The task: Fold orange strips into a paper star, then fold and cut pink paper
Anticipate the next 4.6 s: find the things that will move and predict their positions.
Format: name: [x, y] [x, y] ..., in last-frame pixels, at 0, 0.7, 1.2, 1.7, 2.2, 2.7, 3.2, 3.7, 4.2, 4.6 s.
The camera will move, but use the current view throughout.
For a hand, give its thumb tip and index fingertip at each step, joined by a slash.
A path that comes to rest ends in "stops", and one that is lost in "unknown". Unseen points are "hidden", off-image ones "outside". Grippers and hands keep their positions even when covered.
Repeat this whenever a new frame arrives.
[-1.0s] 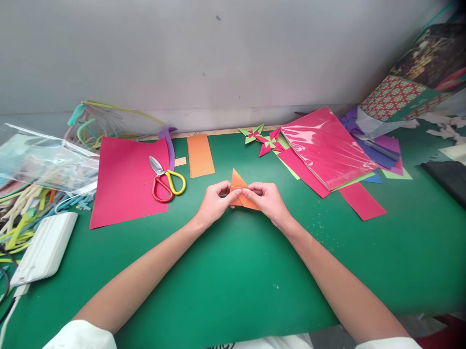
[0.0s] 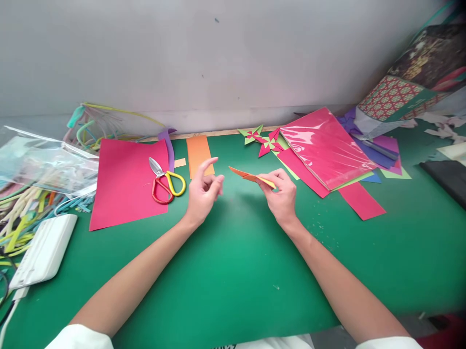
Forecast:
folded orange paper: [251, 177] [239, 184] [238, 181] [238, 182] [237, 181] [244, 191] [240, 196] stops
left hand: [226, 178]/[220, 162] [241, 196]/[236, 189] [242, 195]/[235, 191] [242, 196]/[237, 192] [230, 189]/[233, 181] [237, 188]/[238, 185] [235, 189]/[239, 188] [234, 189]/[237, 191] [235, 189]/[236, 182] [237, 191]/[238, 191]
right hand: [258, 179]/[255, 178] [248, 193]/[241, 185] [244, 193]/[247, 189] [245, 188]/[250, 186] [251, 191]/[242, 181] [247, 187]/[246, 184] [248, 190]/[242, 186] [249, 192]/[243, 191] [247, 187]/[245, 181] [245, 189]/[245, 189]

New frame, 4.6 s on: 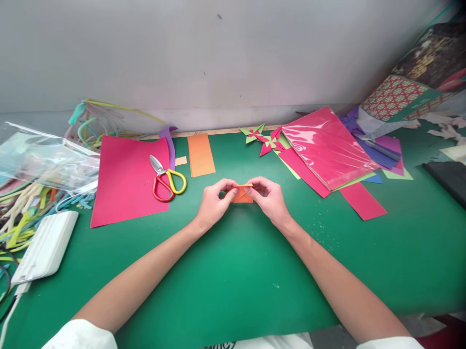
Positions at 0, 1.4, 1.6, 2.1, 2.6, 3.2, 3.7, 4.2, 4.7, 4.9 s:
folded orange paper: [242, 194] [246, 183] [245, 183] [247, 186] [246, 189] [248, 186] [248, 185] [249, 184] [247, 193] [247, 194]
left hand: [238, 190]/[239, 190] [240, 188]/[235, 189] [240, 188]/[236, 188] [238, 186]/[237, 192] [241, 190]/[239, 197] [239, 190]/[241, 190] [240, 189]/[232, 199] [233, 183]/[237, 178] [240, 205]/[243, 202] [242, 210]/[243, 207]
right hand: [246, 187]/[246, 188] [254, 180]/[257, 190] [254, 180]/[258, 190] [252, 182]/[255, 190] [245, 187]/[243, 187] [250, 183]/[248, 184] [251, 182]/[249, 184] [254, 181]/[251, 182] [246, 191]/[241, 194] [243, 196]/[240, 198]

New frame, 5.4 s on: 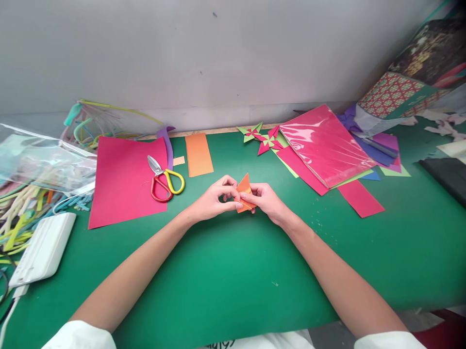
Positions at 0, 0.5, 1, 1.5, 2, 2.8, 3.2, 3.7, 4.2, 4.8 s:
folded orange paper: [245, 193] [247, 185] [239, 189] [240, 189] [241, 194] [241, 188] [239, 188] [235, 199] [242, 183] [242, 184]
left hand: [243, 206]/[239, 205] [234, 186]/[233, 195] [238, 184]/[235, 191] [234, 186]/[228, 182] [237, 191]/[234, 192] [232, 182]/[232, 175] [236, 187]/[233, 190] [236, 193]/[238, 193] [240, 191]/[235, 193] [237, 184]/[229, 183]
right hand: [240, 194]/[237, 197] [248, 183]/[246, 182] [250, 190]/[236, 185] [239, 192]/[235, 185] [237, 194]/[232, 189] [242, 191]/[235, 184] [241, 193]/[235, 186] [236, 201]/[236, 196] [245, 185]/[245, 180] [247, 182]/[245, 179]

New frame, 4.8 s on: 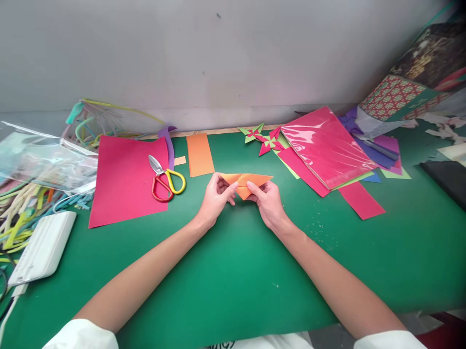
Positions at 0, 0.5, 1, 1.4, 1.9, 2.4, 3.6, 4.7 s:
folded orange paper: [244, 184] [241, 184] [241, 185] [242, 186] [241, 194] [239, 196] [236, 190] [239, 190]
left hand: [239, 184]/[230, 183] [237, 185]/[235, 183] [236, 185]/[236, 183] [231, 182]/[230, 187] [236, 186]/[234, 181] [230, 191]/[229, 196] [237, 187]/[231, 194] [235, 188]/[231, 187]
right hand: [249, 182]/[246, 179] [247, 183]/[241, 183] [247, 183]/[242, 183] [245, 185]/[241, 183] [241, 192]/[238, 189] [240, 195]/[236, 192] [241, 191]/[237, 178] [245, 187]/[245, 181]

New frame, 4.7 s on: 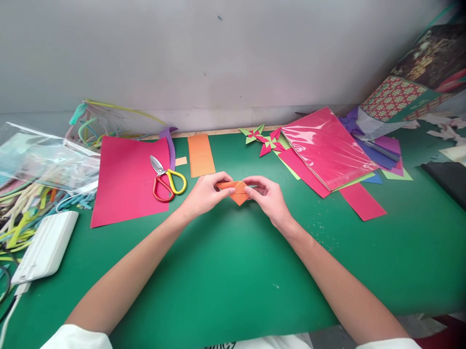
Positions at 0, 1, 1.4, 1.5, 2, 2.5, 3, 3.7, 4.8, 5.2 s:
folded orange paper: [240, 191] [244, 188] [239, 194] [238, 194] [236, 190] [243, 182] [243, 185] [241, 184] [245, 186] [246, 189]
left hand: [235, 189]/[232, 187] [238, 190]/[234, 190] [239, 189]/[235, 193] [239, 189]/[234, 193] [236, 185]/[235, 185] [238, 190]/[232, 178] [233, 189]/[234, 184] [231, 188]/[236, 185] [241, 191]/[241, 192] [241, 189]/[237, 194]
right hand: [246, 187]/[246, 181] [251, 183]/[246, 181] [243, 190]/[238, 187] [241, 192]/[236, 188] [240, 195]/[234, 190] [245, 189]/[244, 184] [247, 186]/[248, 182] [249, 184]/[247, 176] [248, 187]/[244, 178] [245, 190]/[243, 187]

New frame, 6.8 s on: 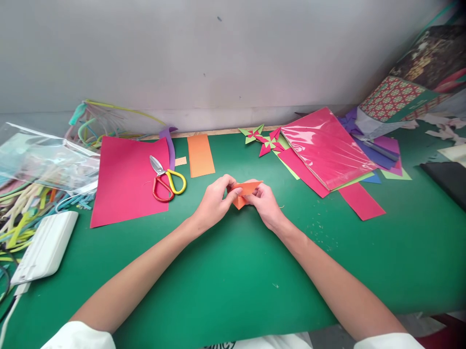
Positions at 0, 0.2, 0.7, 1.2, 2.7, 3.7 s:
folded orange paper: [244, 191] [242, 188] [239, 184] [238, 184] [240, 180] [239, 180]
left hand: [241, 189]/[236, 192] [238, 185]/[233, 188] [235, 182]/[230, 184] [232, 179]/[228, 184] [234, 181]/[234, 184] [236, 182]/[237, 186]
right hand: [239, 193]/[240, 189] [242, 190]/[244, 186] [246, 187]/[253, 185] [246, 187]/[250, 181] stops

